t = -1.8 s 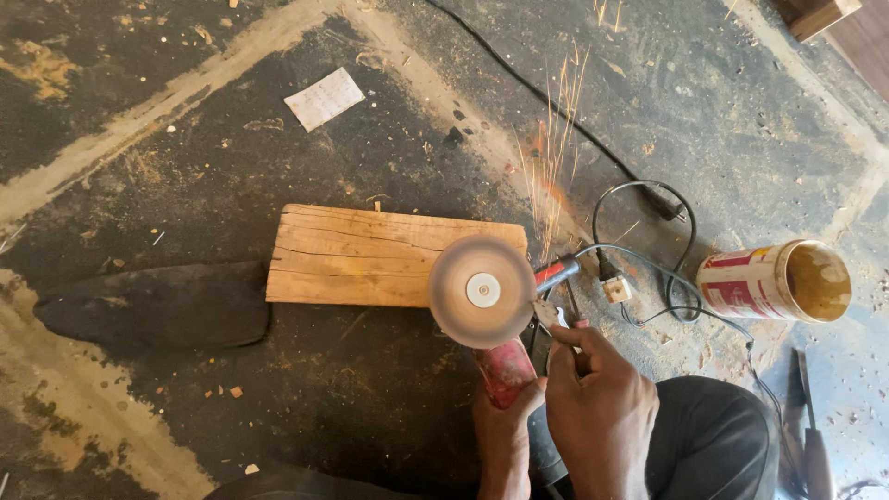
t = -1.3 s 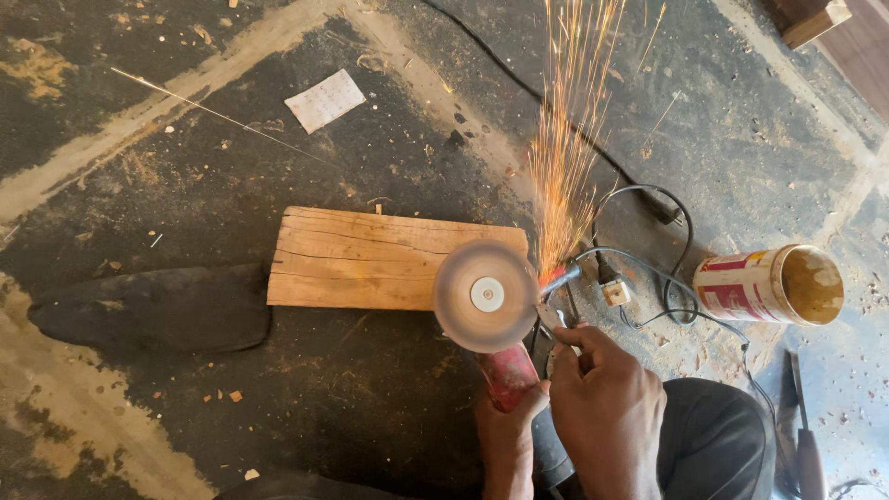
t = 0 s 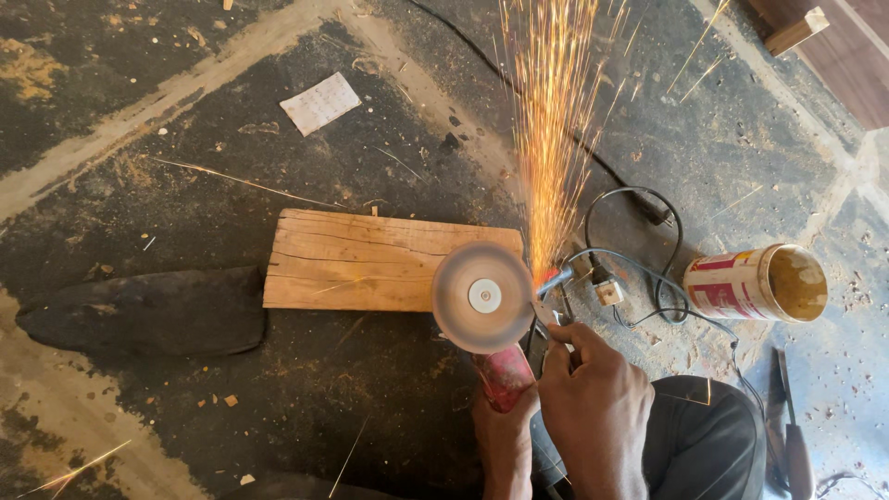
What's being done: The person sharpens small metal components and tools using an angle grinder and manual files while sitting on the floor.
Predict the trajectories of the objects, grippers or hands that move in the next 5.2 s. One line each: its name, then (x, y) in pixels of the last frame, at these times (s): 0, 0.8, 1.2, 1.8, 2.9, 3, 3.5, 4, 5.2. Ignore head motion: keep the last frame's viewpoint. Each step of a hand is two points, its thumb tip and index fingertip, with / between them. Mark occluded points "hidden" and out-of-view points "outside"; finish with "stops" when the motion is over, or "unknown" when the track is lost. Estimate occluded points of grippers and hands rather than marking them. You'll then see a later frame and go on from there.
red and black angle grinder: (503, 360) (489, 354) (482, 349) (484, 349) (496, 351) stops
flat spade drill bit: (550, 322) (617, 337) (664, 378) (630, 342) (546, 317) stops
right hand: (559, 347)/(552, 334) (610, 373)/(636, 362) (670, 418)/(674, 384) (633, 388)/(641, 362) (551, 335)/(551, 332) (551, 337)/(551, 330) (555, 337)/(552, 334) (548, 340)/(548, 333) (546, 344)/(551, 334)

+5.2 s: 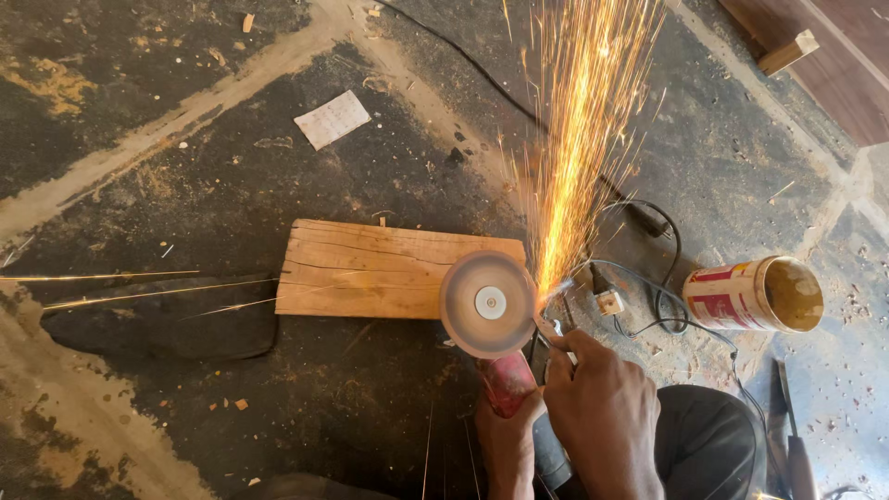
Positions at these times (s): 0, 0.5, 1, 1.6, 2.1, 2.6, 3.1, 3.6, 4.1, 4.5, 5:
red and black angle grinder: (506, 365) (504, 367) (504, 364) (489, 358) (483, 357) (489, 351) (496, 349) (496, 349) (494, 349) (484, 347) (455, 367)
flat spade drill bit: (550, 333) (549, 335) (549, 334) (608, 312) (687, 413) (724, 443) (691, 402) (688, 403) (663, 391) (708, 374) hidden
left hand: (540, 390)/(515, 371) (539, 390)/(514, 374) (539, 391)/(512, 372) (528, 386)/(511, 377) (524, 387)/(505, 376) (526, 383)/(515, 379) (533, 380)/(520, 375) (534, 381)/(519, 374) (529, 379)/(519, 376) (523, 384)/(511, 376) (499, 409)/(474, 388)
right hand: (554, 355)/(559, 345) (552, 355)/(555, 347) (552, 354)/(555, 348) (611, 345)/(625, 327) (691, 447)/(699, 418) (738, 480)/(720, 439) (705, 440)/(682, 403) (694, 432)/(662, 416) (670, 414)/(637, 397) (708, 406)/(699, 391) unknown

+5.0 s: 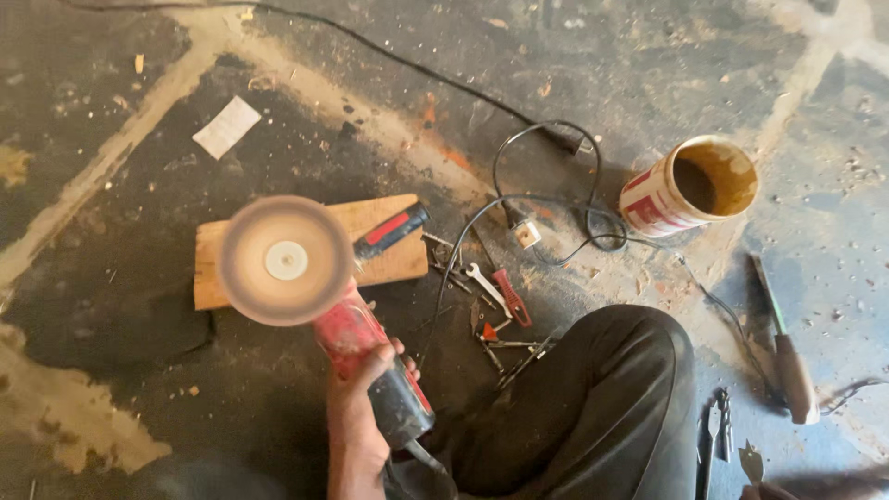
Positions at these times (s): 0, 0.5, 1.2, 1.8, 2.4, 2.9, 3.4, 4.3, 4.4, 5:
red and black angle grinder: (342, 319) (265, 344) (289, 325) (361, 306) (392, 308) (389, 310) (388, 313) (389, 314) (391, 313) (396, 308)
small dark twist drill bit: hidden hidden hidden (503, 369) (447, 302) (397, 282) (393, 277) (391, 274) (391, 273) (442, 262)
left hand: (387, 351)/(377, 336) (328, 372)/(315, 353) (333, 343)/(335, 336) (400, 331)/(400, 332) (427, 334)/(422, 335) (421, 331)/(415, 329) (415, 333)/(409, 324) (415, 333)/(408, 325) (417, 333)/(411, 326) (426, 329)/(421, 326)

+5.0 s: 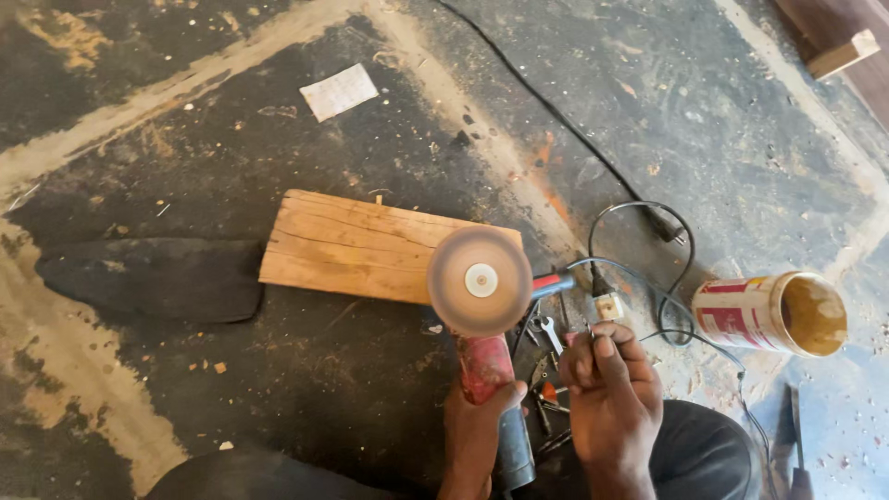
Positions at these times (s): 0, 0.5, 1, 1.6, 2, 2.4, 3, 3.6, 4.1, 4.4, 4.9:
small dark twist drill bit: (590, 335) (592, 341) (554, 332) (537, 332) (535, 332) (534, 332) (540, 330) (585, 349) (586, 349) (772, 307) (765, 325)
right hand: (608, 345)/(594, 333) (605, 353)/(590, 342) (562, 348)/(567, 338) (545, 348)/(551, 343) (543, 348)/(549, 341) (543, 348)/(548, 342) (550, 345)/(555, 338) (603, 363)/(592, 351) (607, 359)/(588, 353) (778, 318)/(773, 308) (811, 307)/(798, 300)

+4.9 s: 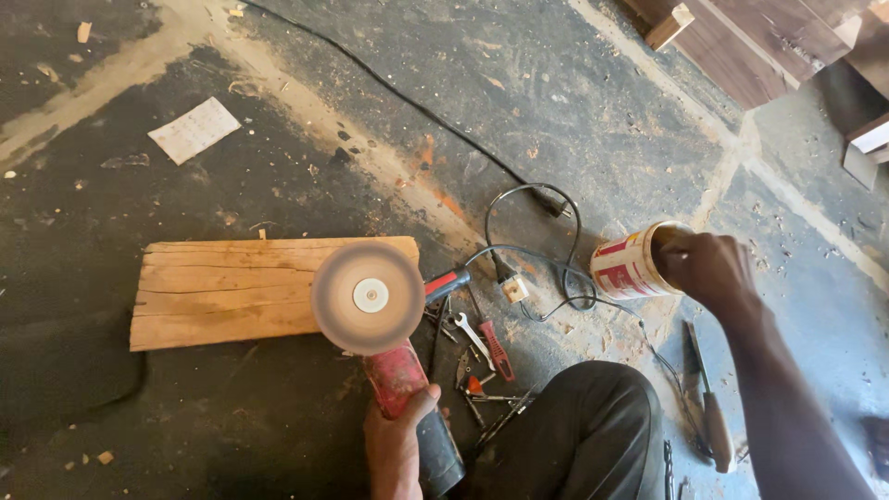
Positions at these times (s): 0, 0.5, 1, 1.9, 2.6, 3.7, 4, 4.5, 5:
small dark twist drill bit: (637, 284) (630, 308) (447, 324) (431, 336) (423, 334) (458, 326) (452, 327) (428, 329) (426, 327)
right hand: (681, 256)/(671, 252) (666, 317)/(662, 316) (465, 334)/(459, 320) (445, 342)/(444, 328) (439, 347)/(436, 332) (478, 333)/(465, 321) (464, 337)/(458, 322) (445, 340)/(441, 326) (444, 343)/(440, 328)

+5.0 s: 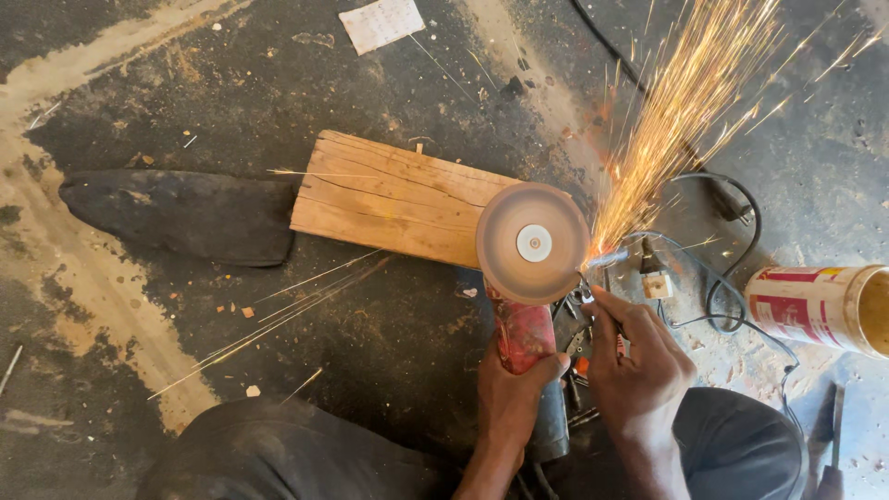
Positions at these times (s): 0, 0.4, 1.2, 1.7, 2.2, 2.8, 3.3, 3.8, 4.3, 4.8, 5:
red and black angle grinder: (526, 319) (526, 319) (517, 304) (512, 297) (500, 290) (503, 301) (476, 300) (444, 308) (356, 317) (341, 291) (376, 283)
small dark twist drill bit: (586, 285) (586, 284) (693, 327) (718, 335) (812, 354) outside outside hidden hidden hidden hidden
left hand: (563, 358)/(535, 327) (564, 356)/(537, 325) (553, 343)/(539, 337) (547, 340)/(533, 331) (531, 335)/(520, 330) (526, 348)/(514, 336) (507, 341)/(493, 332) (490, 356)/(471, 323) (422, 368)/(398, 328) (413, 360)/(398, 312) (445, 357)/(427, 311)
right hand: (601, 307)/(604, 290) (605, 308)/(608, 291) (726, 340)/(695, 326) (751, 344)/(721, 321) (852, 370)/(807, 314) outside outside outside (560, 390)/(555, 356) (590, 378)/(582, 370) (601, 391)/(586, 379)

